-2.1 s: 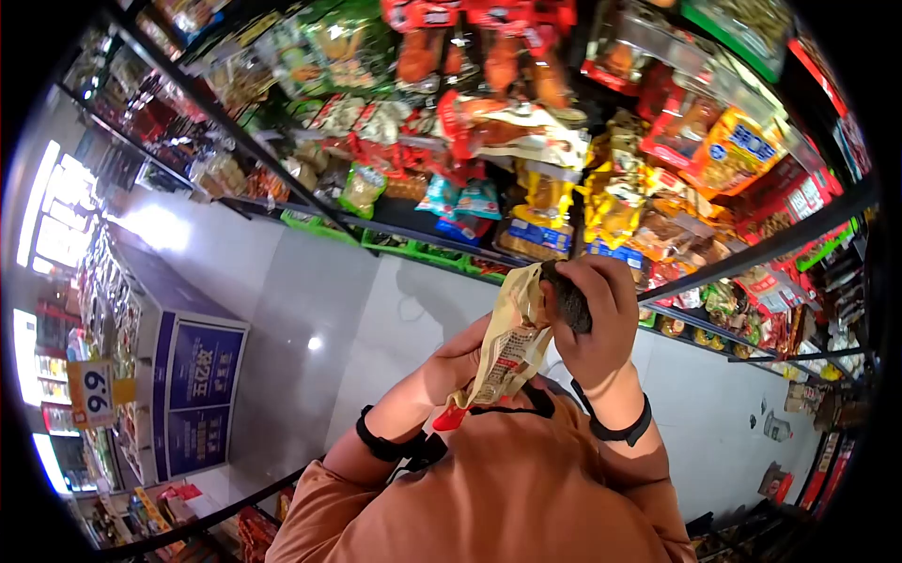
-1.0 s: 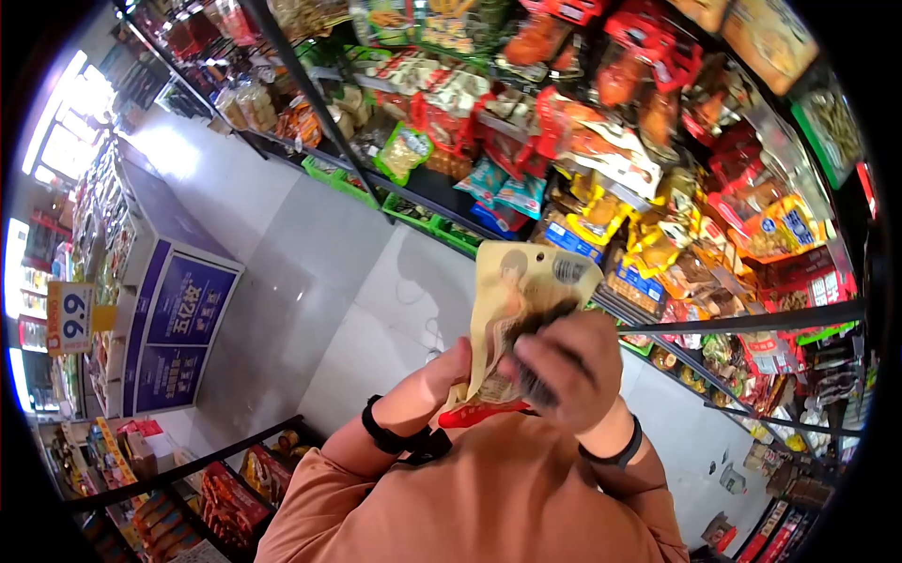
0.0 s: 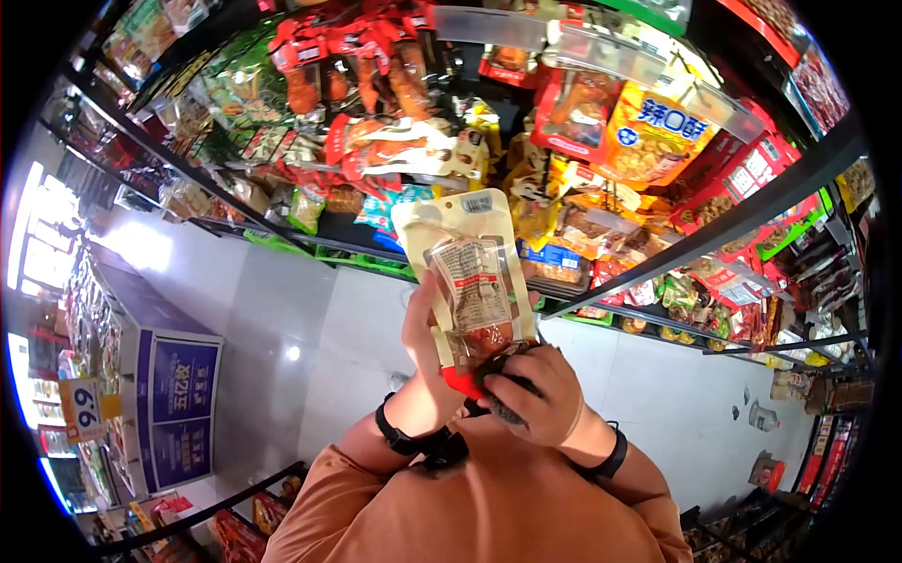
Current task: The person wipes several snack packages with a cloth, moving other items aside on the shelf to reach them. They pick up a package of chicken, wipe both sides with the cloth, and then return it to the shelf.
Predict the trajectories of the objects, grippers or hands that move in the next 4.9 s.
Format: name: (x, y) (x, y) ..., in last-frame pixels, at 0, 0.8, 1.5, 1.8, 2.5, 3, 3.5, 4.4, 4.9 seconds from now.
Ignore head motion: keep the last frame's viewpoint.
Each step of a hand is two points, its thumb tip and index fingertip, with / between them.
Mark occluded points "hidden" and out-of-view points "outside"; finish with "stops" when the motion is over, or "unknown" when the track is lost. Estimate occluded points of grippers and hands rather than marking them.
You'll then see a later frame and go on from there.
dark gray cloth: (509, 390) (226, 400) (463, 405) (602, 395) (541, 333) (484, 326) (451, 317) (590, 376) (663, 404)
cream and red chicken package: (472, 289) (202, 356) (438, 341) (599, 333) (385, 161) (398, 136) (403, 138) (385, 146) (385, 146)
left hand: (423, 265)/(490, 244) (169, 360)/(192, 324) (414, 387)/(399, 315) (587, 389)/(586, 302) (338, 187)/(370, 138) (368, 130)/(394, 99) (391, 141)/(401, 99) (555, 128)/(532, 89) (527, 55)/(530, 46)
right hand: (482, 404)/(488, 376) (231, 401)/(209, 388) (436, 384)/(437, 338) (595, 364)/(608, 327) (527, 319)/(538, 299) (473, 315)/(488, 300) (439, 307)/(455, 292) (581, 359)/(596, 349) (659, 388)/(669, 381)

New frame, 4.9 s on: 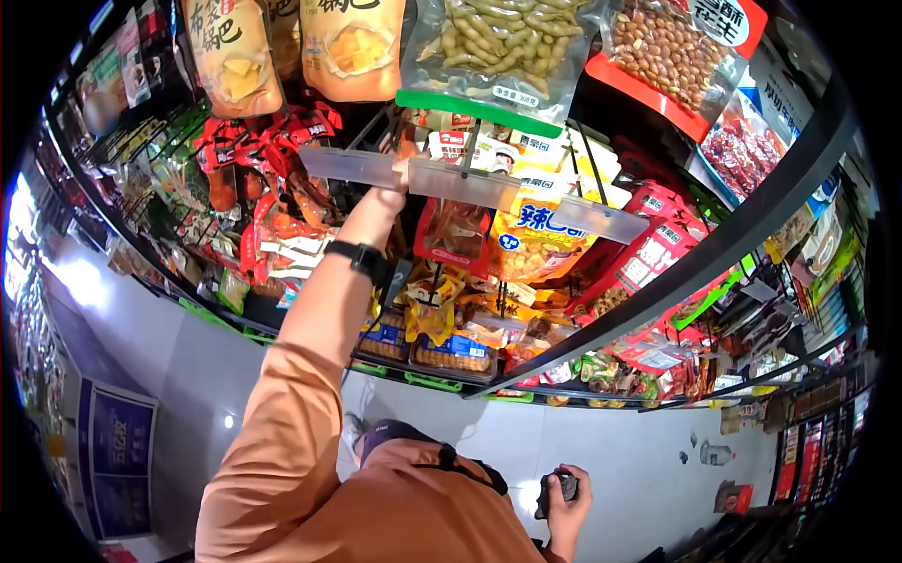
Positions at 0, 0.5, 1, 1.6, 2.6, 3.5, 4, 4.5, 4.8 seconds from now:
dark gray cloth: (558, 488) (544, 482) (515, 466) (473, 446) (355, 418) (270, 359) (414, 448) (590, 468) (571, 463)
cream and red chicken package: hidden hidden (429, 184) (347, 238) (336, 363) (273, 348) (378, 346) (577, 417) (551, 406)
left hand: (418, 163)/(424, 150) (429, 162)/(425, 147) (434, 153)/(418, 129) (381, 179)/(371, 207) (336, 389)/(338, 338) (263, 342)/(298, 345) (339, 313)/(398, 309) (561, 398)/(581, 391) (525, 382)/(555, 381)
right hand: (552, 475)/(563, 467) (538, 465)/(548, 458) (505, 450)/(517, 441) (458, 436)/(468, 424) (341, 408)/(344, 391) (270, 372)/(261, 336) (407, 460)/(407, 428) (566, 469)/(602, 446) (551, 464)/(575, 439)

